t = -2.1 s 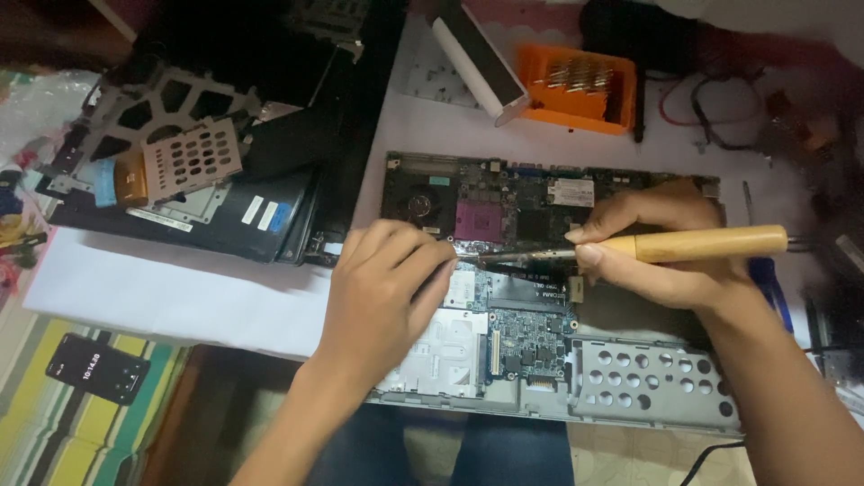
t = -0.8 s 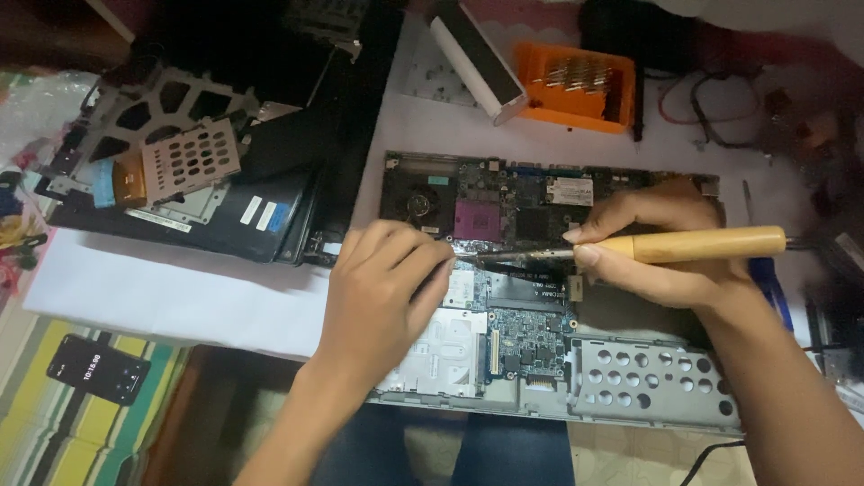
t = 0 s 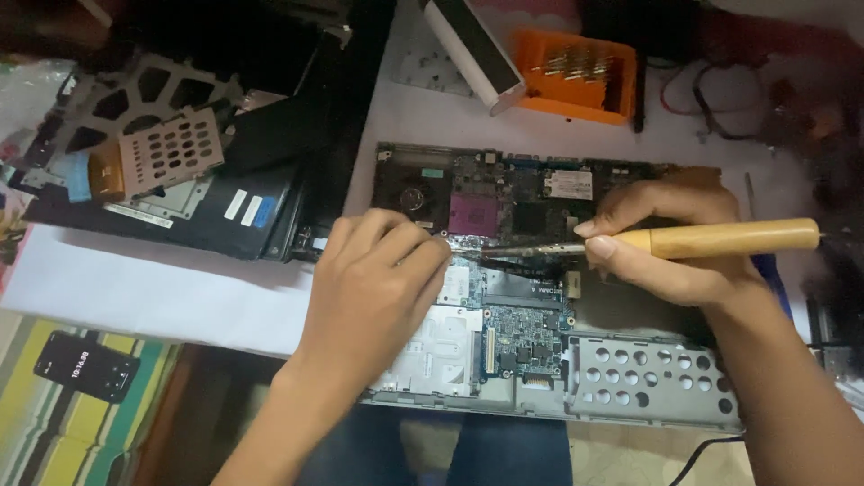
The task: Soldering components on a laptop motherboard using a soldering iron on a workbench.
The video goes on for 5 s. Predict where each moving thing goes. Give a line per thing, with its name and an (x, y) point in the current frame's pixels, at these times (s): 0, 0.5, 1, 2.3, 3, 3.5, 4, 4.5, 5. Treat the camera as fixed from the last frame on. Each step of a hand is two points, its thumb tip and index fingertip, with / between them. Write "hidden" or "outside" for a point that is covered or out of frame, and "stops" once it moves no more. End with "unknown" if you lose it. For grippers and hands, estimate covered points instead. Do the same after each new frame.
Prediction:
soldering iron with wooden handle: (648, 243) (653, 240) (652, 241) (641, 236) (659, 247) (656, 246) (649, 244) (570, 222) (575, 230)
left hand: (444, 258)/(440, 260) (423, 257)/(419, 265) (397, 257)/(396, 276) (361, 276)/(379, 282) (364, 269)/(366, 287) (370, 267)/(369, 289) (369, 288)/(370, 290) (370, 142)/(387, 123) (403, 153)/(435, 141)
right hand: (589, 245)/(589, 235) (590, 242)/(587, 231) (589, 245)/(589, 236) (589, 237)/(582, 225) (623, 249)/(608, 236) (619, 249)/(608, 240) (614, 262)/(597, 233) (526, 242)/(522, 223) (538, 239)/(529, 231)

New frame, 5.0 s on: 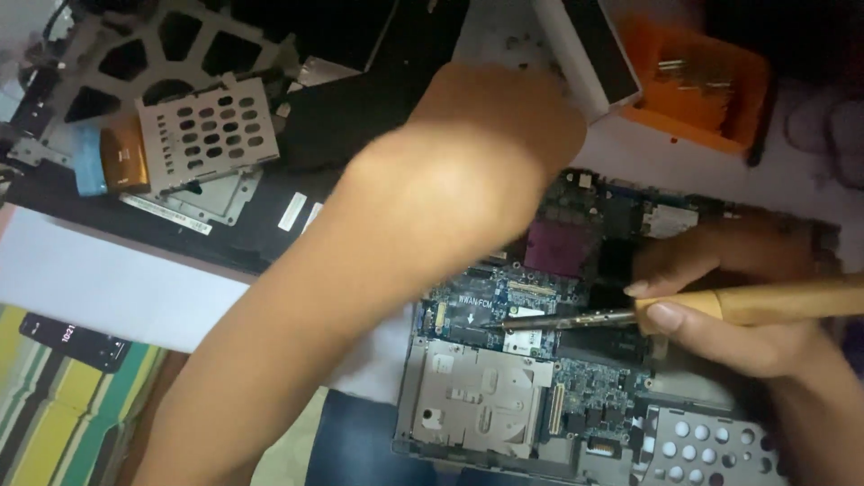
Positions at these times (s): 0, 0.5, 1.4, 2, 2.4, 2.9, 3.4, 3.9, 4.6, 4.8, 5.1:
soldering iron with wooden handle: (702, 306) (688, 315) (689, 317) (689, 319) (691, 321) stops
left hand: (487, 169)/(524, 156) (468, 189)/(501, 180) (467, 183)/(499, 180) (468, 185)/(505, 179) (462, 193)/(501, 178) (463, 179)/(499, 179) (466, 188)/(498, 182) (460, 183)/(489, 190) (467, 193)/(501, 175) (462, 193)/(500, 180) (459, 185)/(492, 190)
right hand: (649, 306)/(634, 290) (636, 317)/(626, 297) (640, 322)/(626, 296) (644, 323)/(627, 297) (643, 327)/(631, 297) (640, 328)/(622, 303) (640, 341)/(628, 313) (649, 334)/(627, 306) (640, 335)/(626, 308) stops

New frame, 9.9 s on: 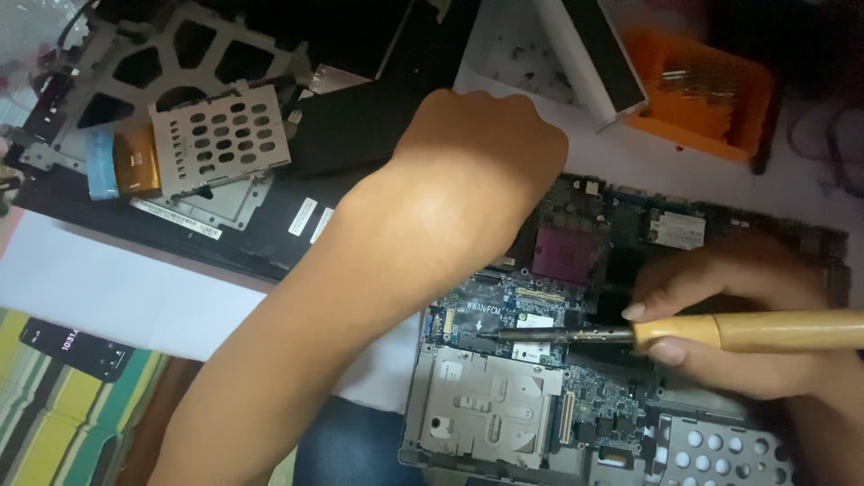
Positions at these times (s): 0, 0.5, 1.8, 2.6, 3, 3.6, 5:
soldering iron with wooden handle: (698, 332) (694, 331) (717, 328) (708, 327) (714, 337) (709, 320) (715, 321)
right hand: (646, 348)/(630, 311) (647, 347)/(629, 311) (674, 337)/(654, 306) (656, 332)/(645, 307) (657, 351)/(640, 326) (662, 324)/(647, 301) (668, 326)/(657, 304)

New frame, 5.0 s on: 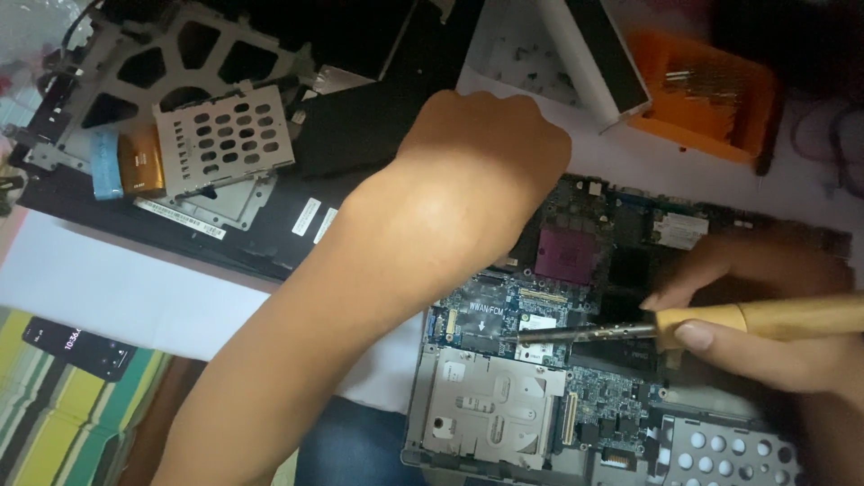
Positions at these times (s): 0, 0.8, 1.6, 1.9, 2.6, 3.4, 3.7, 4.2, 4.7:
left hand: (478, 192)/(514, 187) (475, 197)/(503, 193) (476, 194)/(507, 192) (474, 197)/(506, 195) (468, 195)/(497, 204) (474, 198)/(497, 203) (473, 198)/(503, 196) (467, 199)/(494, 203) (484, 235)/(502, 197)
right hand: (671, 327)/(660, 304) (672, 335)/(654, 304) (663, 345)/(645, 313) (660, 339)/(644, 306) (686, 354)/(647, 328) (679, 336)/(647, 291) (654, 347)/(655, 313) (659, 357)/(647, 312) (670, 349)/(653, 312)

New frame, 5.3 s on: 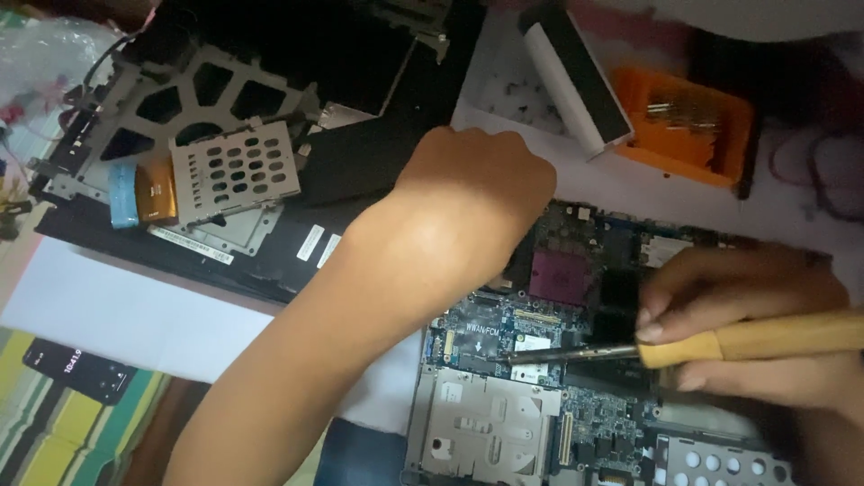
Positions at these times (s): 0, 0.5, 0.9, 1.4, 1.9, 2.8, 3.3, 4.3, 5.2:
soldering iron with wooden handle: (702, 347) (700, 340) (696, 347) (694, 362) (693, 367) (700, 368) (708, 354) (698, 316) (684, 310)
left hand: (475, 254)/(496, 221) (471, 247)/(498, 225) (486, 271)/(498, 215) (471, 249)/(493, 223) (472, 261)/(497, 216) (482, 266)/(508, 203) (475, 268)/(488, 223) (479, 256)/(505, 207) (477, 258)/(495, 210)
right hand: (670, 388)/(641, 334) (658, 376)/(649, 326) (653, 386)/(642, 342) (699, 386)/(672, 385) (707, 386)/(678, 407) (681, 390)/(678, 339) (727, 365)/(706, 370) (668, 322)/(648, 285) (668, 317)/(637, 297)

